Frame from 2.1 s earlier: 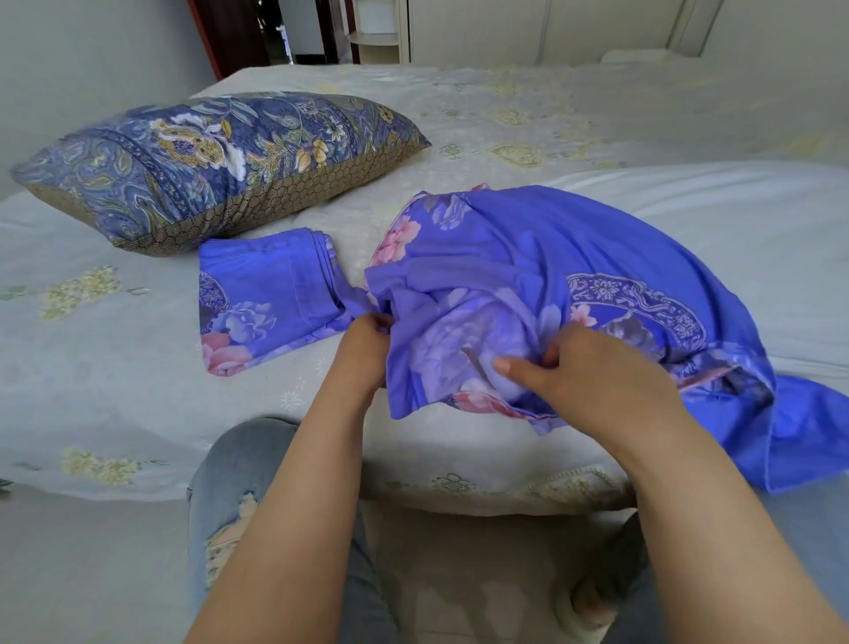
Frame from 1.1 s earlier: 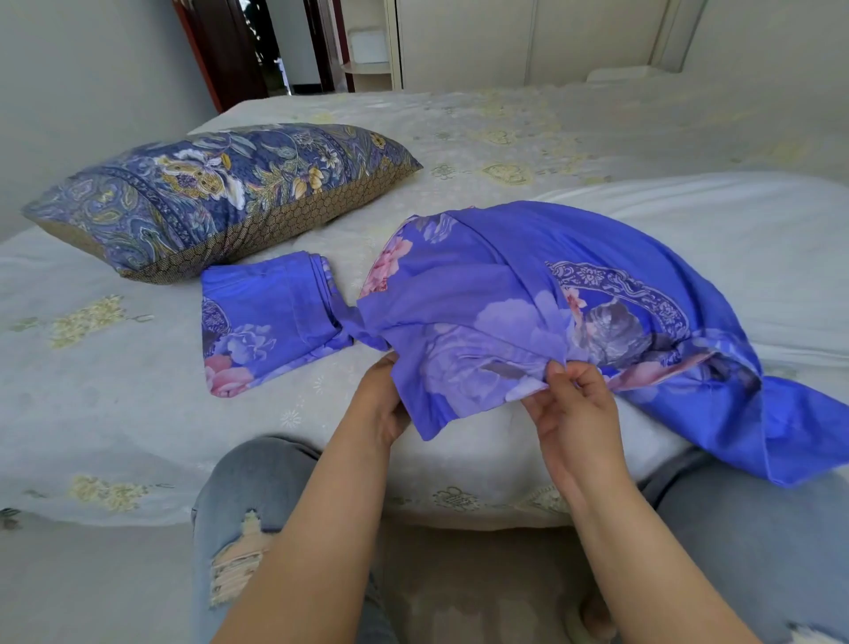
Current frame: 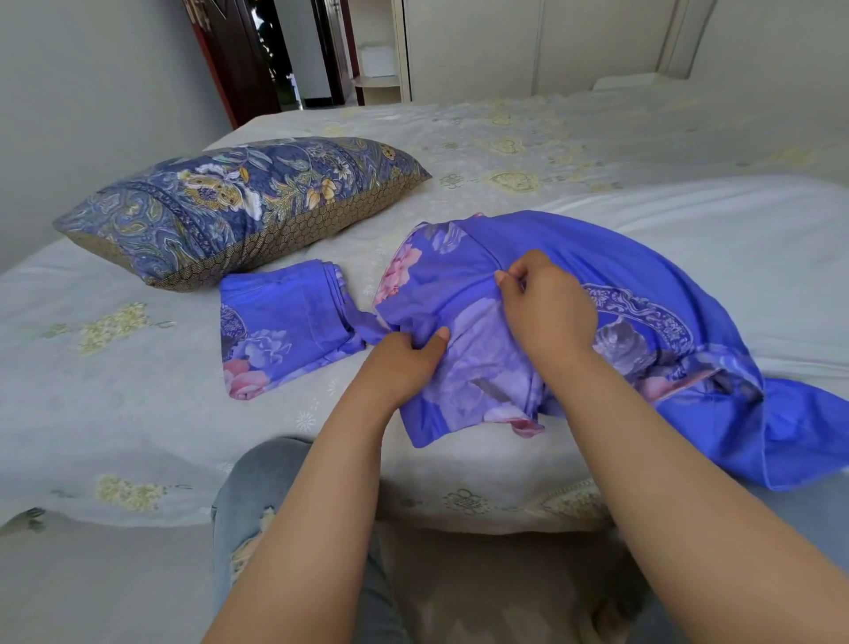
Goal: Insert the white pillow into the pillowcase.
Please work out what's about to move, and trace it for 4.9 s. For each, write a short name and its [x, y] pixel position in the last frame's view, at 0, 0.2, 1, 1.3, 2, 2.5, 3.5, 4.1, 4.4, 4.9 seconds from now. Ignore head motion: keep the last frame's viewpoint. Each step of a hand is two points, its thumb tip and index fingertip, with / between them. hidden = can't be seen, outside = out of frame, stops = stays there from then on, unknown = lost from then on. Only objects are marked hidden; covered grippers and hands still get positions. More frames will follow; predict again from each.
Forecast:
purple floral pillowcase: [597, 305] [593, 293] [507, 280] [493, 249] [496, 305] [486, 301] [523, 329] [494, 369] [470, 393] [478, 423]
white pillow: [749, 259] [749, 259] [749, 259] [772, 245] [755, 257] [730, 248] [745, 248] [707, 235] [702, 263] [724, 273]
left hand: [443, 323]/[428, 356] [466, 331]/[451, 362] [390, 284]/[381, 303] [365, 204]/[352, 222] [382, 296]/[373, 316] [383, 307]/[370, 330] [457, 234]/[455, 230] [438, 246]/[445, 253] [377, 263]/[372, 289] [450, 208]/[447, 222]
right hand: [503, 266]/[518, 275] [499, 279]/[510, 295] [627, 280]/[617, 302] [657, 229]/[642, 244] [514, 209]/[570, 215] [553, 201]/[562, 197] [585, 262]/[609, 280] [444, 212]/[479, 254] [448, 242]/[489, 253] [479, 314]/[488, 328]

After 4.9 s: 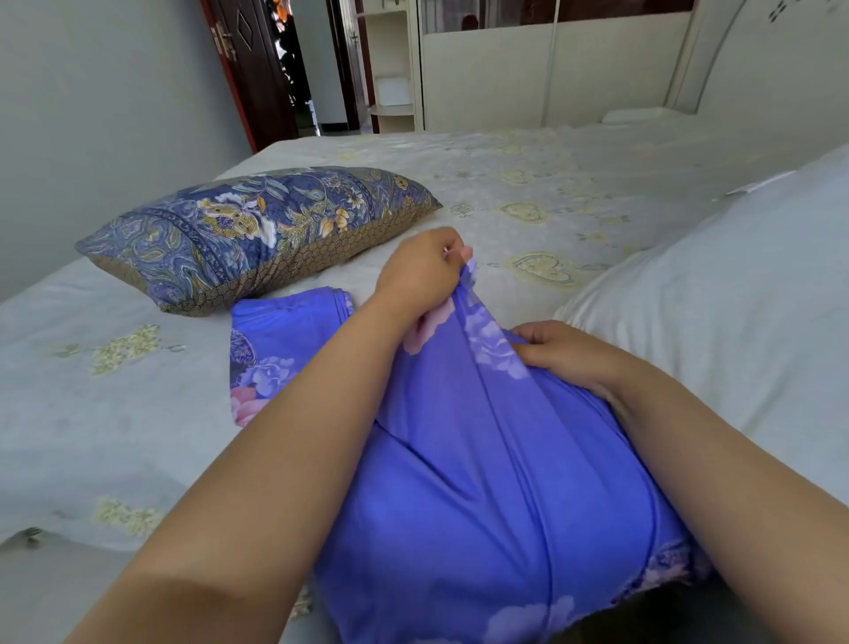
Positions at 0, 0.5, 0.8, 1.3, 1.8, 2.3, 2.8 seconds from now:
purple floral pillowcase: [484, 465] [470, 482] [469, 479] [481, 490] [470, 499] [481, 478] [472, 506]
white pillow: [736, 325] [715, 345] [704, 339] [709, 328] [679, 349] stops
left hand: [460, 247]/[457, 260] [389, 339]/[378, 354] [403, 278]/[390, 291] [405, 360]/[418, 360] [383, 305]/[380, 325] [374, 379]/[386, 372] [371, 352]/[365, 359]
right hand: [487, 354]/[496, 367] [478, 327]/[487, 337] [471, 369]/[477, 375] [474, 295]/[492, 288] [415, 372]/[427, 338] [483, 321]/[491, 336] [433, 370]/[451, 353]

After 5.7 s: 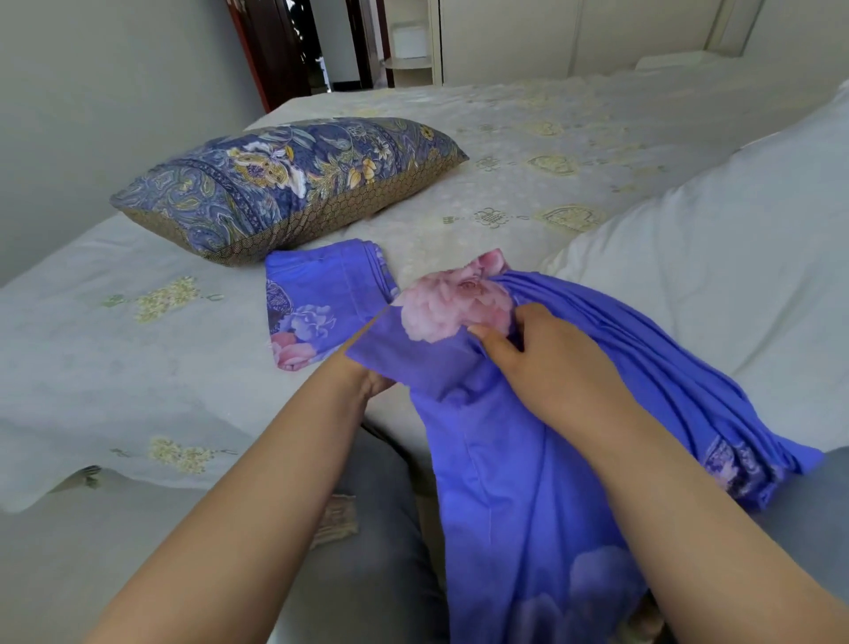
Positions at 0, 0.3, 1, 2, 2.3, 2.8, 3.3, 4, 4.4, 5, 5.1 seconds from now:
purple floral pillowcase: [550, 451] [544, 445] [540, 435] [525, 427] [533, 422] [528, 312] [521, 320] [506, 284] [502, 291] [470, 273] [467, 280]
white pillow: [736, 279] [736, 279] [736, 279] [744, 244] [770, 220] [812, 287] [788, 316] [762, 306] [786, 268] [767, 277] [760, 283]
right hand: [477, 319]/[511, 337] [499, 329]/[525, 347] [582, 322]/[540, 294] [479, 275]/[527, 284] [482, 263]/[512, 270] [711, 82]/[719, 96] [669, 116]/[699, 134] [721, 128]/[731, 97] [611, 214]/[648, 199] [574, 258]/[532, 306] [578, 265]/[537, 308]

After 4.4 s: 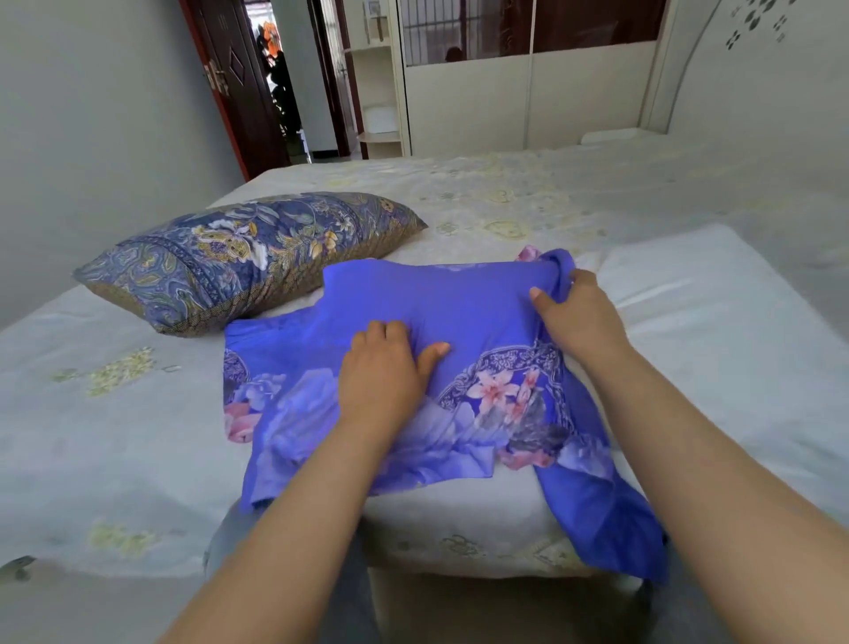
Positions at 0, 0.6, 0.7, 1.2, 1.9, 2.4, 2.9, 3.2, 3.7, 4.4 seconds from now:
purple floral pillowcase: [444, 359] [409, 346] [408, 351] [421, 371] [415, 372] [415, 386] [423, 373] [440, 353] [445, 365] [409, 380]
white pillow: [690, 332] [662, 348] [657, 353] [653, 360] [640, 356] [645, 355] [649, 358] [673, 342] [688, 353] [654, 351]
left hand: [440, 342]/[400, 337] [509, 358]/[507, 375] [493, 370]/[491, 388] [429, 424]/[411, 406] [461, 456]/[462, 466] [320, 440]/[305, 438] [315, 382]/[319, 410] [279, 331]/[295, 340] [272, 346]/[286, 360] [239, 381]/[240, 394]
right hand: [536, 288]/[569, 273] [501, 331]/[472, 373] [503, 338]/[477, 374] [513, 386]/[517, 393] [454, 418]/[476, 440] [473, 454]/[496, 448] [479, 460]/[507, 473] [591, 389]/[596, 406] [564, 410]/[582, 425] [561, 462]/[595, 478]

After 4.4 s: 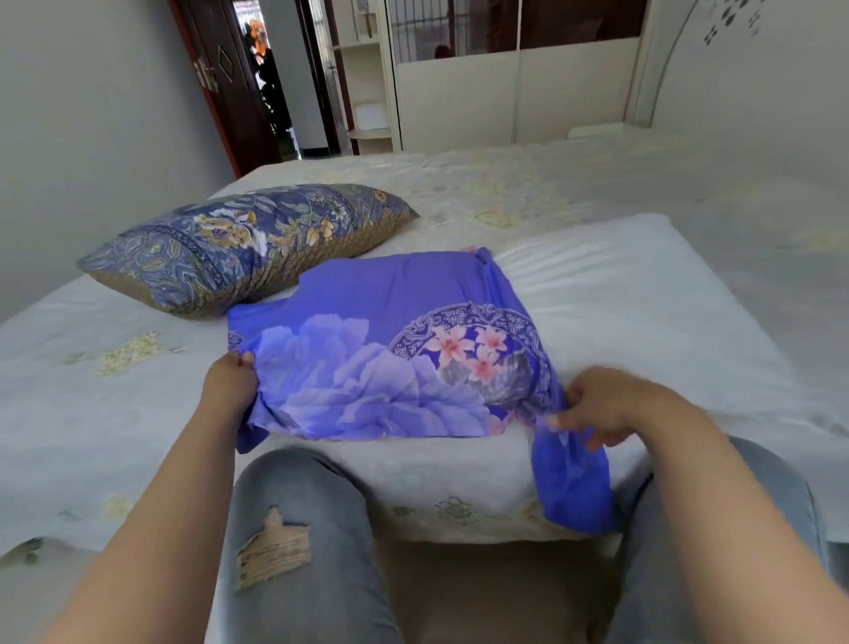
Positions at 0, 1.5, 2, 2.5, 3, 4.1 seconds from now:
purple floral pillowcase: [405, 348] [453, 333] [449, 316] [376, 122] [373, 270] [361, 296]
white pillow: [624, 312] [632, 333] [634, 269] [618, 149] [583, 277] [560, 303]
left hand: [246, 354]/[246, 368] [413, 278]/[395, 256] [419, 288]/[399, 204] [382, 157]/[353, 80] [469, 292]/[421, 263] [457, 248]/[461, 251]
right hand: [543, 415]/[573, 427] [527, 229]/[561, 210] [517, 177]/[528, 194] [530, 201]/[526, 201] [499, 263]/[514, 279] [564, 254]/[577, 267]

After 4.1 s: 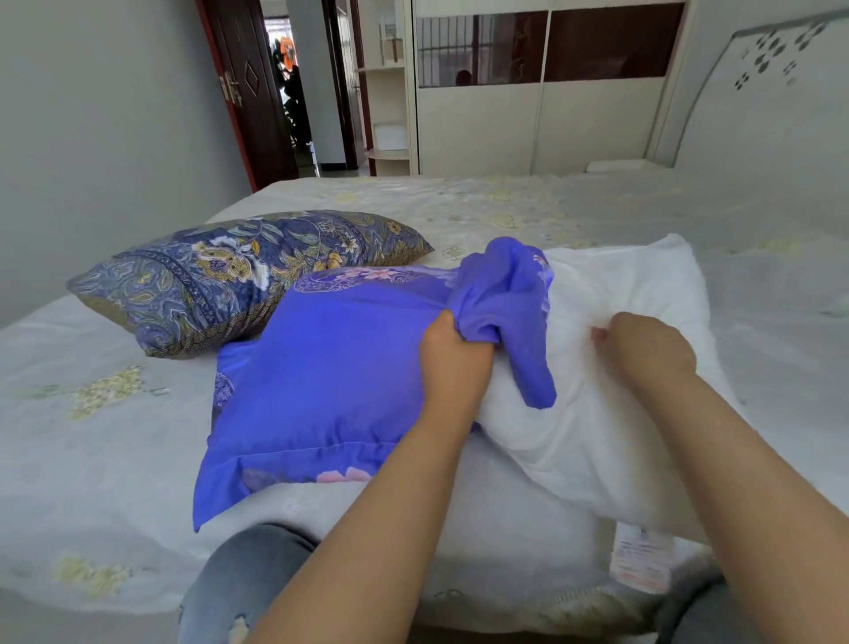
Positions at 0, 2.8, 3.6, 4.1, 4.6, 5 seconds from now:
purple floral pillowcase: [365, 365] [534, 306] [536, 357] [561, 401] [558, 389] [537, 301]
white pillow: [597, 385] [565, 474] [545, 514] [595, 557] [576, 539] [548, 426]
left hand: [481, 316]/[486, 320] [443, 308]/[442, 317] [416, 383]/[424, 424] [505, 511]/[469, 429] [499, 487]/[423, 400] [466, 367]/[446, 321]
right hand: [602, 324]/[615, 337] [678, 314]/[683, 301] [614, 433]/[605, 386] [740, 493]/[716, 448] [655, 458]/[657, 431] [631, 355]/[639, 350]

